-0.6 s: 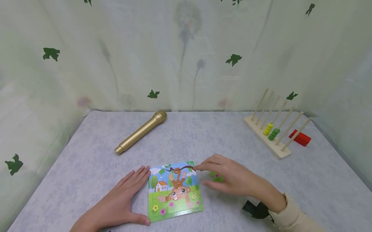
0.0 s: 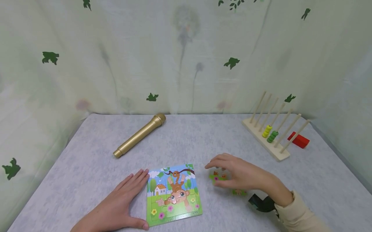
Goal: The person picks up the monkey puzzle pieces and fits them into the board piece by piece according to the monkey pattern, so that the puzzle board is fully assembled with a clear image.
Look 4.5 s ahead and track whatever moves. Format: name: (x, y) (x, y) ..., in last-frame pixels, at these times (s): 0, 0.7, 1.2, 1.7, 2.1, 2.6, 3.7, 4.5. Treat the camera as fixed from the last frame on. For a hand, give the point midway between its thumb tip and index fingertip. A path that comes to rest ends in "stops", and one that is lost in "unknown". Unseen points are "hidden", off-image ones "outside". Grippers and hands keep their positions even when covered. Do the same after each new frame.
green puzzle piece with pink flower: (219, 177) (219, 177) (219, 180) (218, 180) (218, 178) (213, 178) (193, 191) (179, 203)
right hand: (205, 177) (211, 179) (213, 180) (213, 180) (212, 179) (208, 179) (189, 190) (175, 202)

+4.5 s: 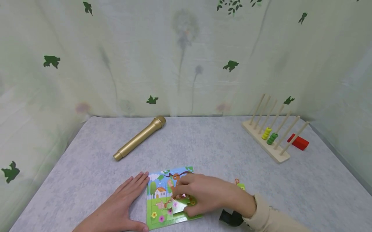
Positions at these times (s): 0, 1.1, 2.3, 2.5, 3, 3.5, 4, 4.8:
green puzzle piece with pink flower: (179, 205) (175, 212) stops
green puzzle piece with yellow flower: (240, 186) (240, 186) (240, 186) (240, 186) (240, 186) (240, 186) (238, 190) (218, 191)
right hand: (175, 204) (170, 211) (199, 193) (206, 191) (219, 189) (228, 189) (228, 192) (210, 192)

